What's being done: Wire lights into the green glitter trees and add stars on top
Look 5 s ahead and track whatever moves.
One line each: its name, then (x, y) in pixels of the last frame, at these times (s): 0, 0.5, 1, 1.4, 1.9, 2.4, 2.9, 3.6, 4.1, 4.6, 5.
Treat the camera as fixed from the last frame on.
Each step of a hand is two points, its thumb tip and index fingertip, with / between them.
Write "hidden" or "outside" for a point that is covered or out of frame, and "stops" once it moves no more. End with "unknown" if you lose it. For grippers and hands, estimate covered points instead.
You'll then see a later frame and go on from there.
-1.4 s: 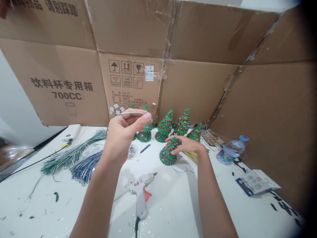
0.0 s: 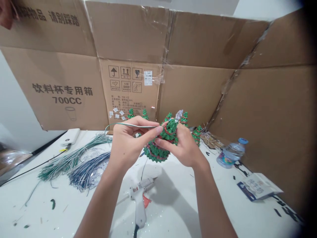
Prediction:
green glitter Christmas tree with star: (162, 142) (159, 146) (158, 146) (157, 148) stops
green and white light wire: (133, 126) (132, 128) (135, 137) (133, 148) (133, 153) (129, 154) (129, 152) (137, 163) (134, 153) (127, 157) (132, 161)
left hand: (164, 129)/(159, 127) (166, 130)/(163, 128) (166, 130)/(162, 129) (166, 132)/(163, 129) (164, 133)/(164, 133) (162, 129)/(162, 129) (160, 131)/(161, 130) (165, 136)/(169, 134) (162, 130)/(164, 129) (160, 131)/(163, 132) (163, 135)/(164, 136)
right hand: (155, 139)/(156, 130) (151, 142)/(150, 134) (150, 142)/(150, 134) (150, 142)/(152, 136) (150, 141)/(152, 136) (150, 142)/(150, 135) (150, 140)/(152, 135) (151, 138)/(152, 136) (151, 140)/(151, 135) (151, 141)/(153, 136) (152, 141)/(152, 138)

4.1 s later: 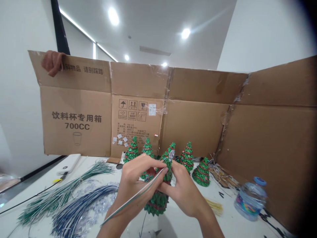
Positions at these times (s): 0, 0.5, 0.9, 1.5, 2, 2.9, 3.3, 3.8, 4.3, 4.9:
green and white light wire: (135, 198) (127, 202) (132, 209) (126, 195) (125, 199) (142, 215) (127, 206) (141, 219) (126, 220) (140, 216)
left hand: (165, 168)/(167, 168) (163, 169)/(167, 171) (167, 175)/(167, 176) (163, 170)/(164, 172) (163, 170)/(160, 173) (164, 174)/(162, 175) (160, 170)/(160, 172) (166, 178)/(163, 177) (166, 173)/(163, 176) (166, 174)/(164, 174)
right hand: (153, 178)/(154, 171) (154, 178)/(156, 172) (155, 178)/(155, 175) (154, 178)/(155, 173) (153, 178)/(158, 174) (151, 179)/(157, 176) (151, 179)/(157, 175) (154, 180)/(159, 177) stops

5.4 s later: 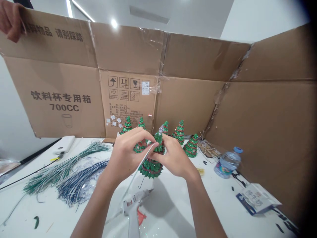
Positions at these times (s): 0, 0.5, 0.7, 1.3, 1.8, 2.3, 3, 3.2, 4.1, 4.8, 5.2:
green and white light wire: (134, 176) (137, 182) (154, 185) (130, 166) (157, 166) (148, 155) (155, 151) hidden hidden hidden hidden
left hand: (157, 144)/(155, 145) (157, 146)/(154, 147) (157, 147)/(155, 143) (156, 144)/(153, 146) (153, 144)/(154, 147) (156, 143)/(155, 145) (157, 146)/(155, 146) (157, 145)/(156, 145) (158, 147)/(157, 147) (153, 141)/(154, 139) (153, 142)/(157, 141)

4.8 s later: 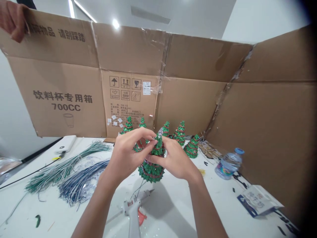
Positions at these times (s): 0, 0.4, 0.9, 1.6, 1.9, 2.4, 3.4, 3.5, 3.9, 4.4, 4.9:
left hand: (154, 141)/(156, 139) (155, 142)/(159, 142) (152, 143)/(158, 142) (152, 142)/(155, 142) (151, 141)/(153, 142) (149, 138)/(150, 140) (151, 136)/(153, 138) (151, 137)/(153, 137) (151, 138)/(153, 138) (149, 138)/(151, 140) (148, 139)/(151, 140)
right hand: (147, 155)/(149, 150) (148, 155)/(153, 152) (148, 154)/(155, 152) (149, 152)/(156, 151) (149, 153)/(156, 151) (148, 148)/(156, 152) (148, 146)/(157, 151) (148, 146)/(157, 151) (147, 147)/(153, 148) (149, 149)/(159, 151) (151, 147)/(157, 150)

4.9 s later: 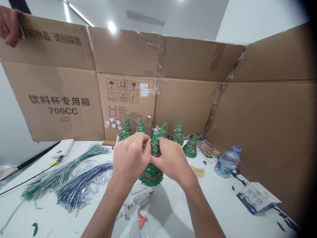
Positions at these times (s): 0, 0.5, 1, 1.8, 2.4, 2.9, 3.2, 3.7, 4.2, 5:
green glitter Christmas tree with star: (153, 163) (151, 166) (152, 166) (150, 167) (150, 167) (150, 167) (149, 167) (150, 167) (151, 167) (148, 171)
left hand: (146, 141)/(149, 142) (149, 141)/(150, 143) (149, 144)/(153, 145) (151, 142)/(155, 144) (150, 142)/(151, 144) (149, 143)/(150, 146) (148, 144)/(149, 148) (149, 144)/(150, 147) (149, 145)/(151, 148) (146, 144)/(148, 148)
right hand: (150, 148)/(156, 152) (146, 152)/(156, 154) (147, 152)/(160, 153) (145, 151)/(159, 153) (144, 151)/(154, 152) (143, 152)/(160, 153) (143, 153)/(158, 153) (144, 153)/(158, 154) (142, 154)/(159, 155) (141, 154)/(152, 155)

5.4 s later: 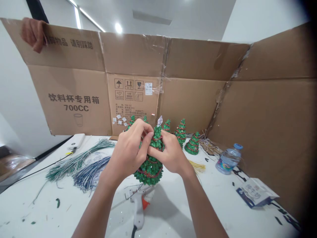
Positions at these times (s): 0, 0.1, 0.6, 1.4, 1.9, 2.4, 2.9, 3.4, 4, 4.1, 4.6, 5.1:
green glitter Christmas tree with star: (151, 157) (151, 157) (148, 158) (150, 157) (146, 160) (157, 147) (159, 147) (153, 153) (150, 167) (152, 168) (160, 177) (159, 182)
green and white light wire: hidden hidden hidden hidden hidden (140, 237) (140, 237) (119, 232) (118, 168) (126, 166) (141, 189) (138, 193)
left hand: (150, 133)/(152, 136) (150, 134)/(152, 137) (149, 137)/(151, 140) (150, 141)/(156, 142) (141, 153)/(151, 137) (125, 167)/(120, 177) (136, 211)/(130, 226) (124, 204)/(123, 207) (130, 132)/(129, 132) (136, 130)/(136, 131) (146, 134)/(145, 134) (143, 135)/(143, 132)
right hand: (146, 144)/(160, 145) (145, 144)/(159, 146) (143, 145)/(150, 145) (145, 150)/(148, 144) (142, 153)/(147, 147) (155, 135)/(160, 136) (158, 134)/(162, 136) (149, 141)/(155, 141) (149, 151)/(146, 148) (151, 151)/(147, 148) (157, 159)/(148, 153) (154, 161)/(142, 158)

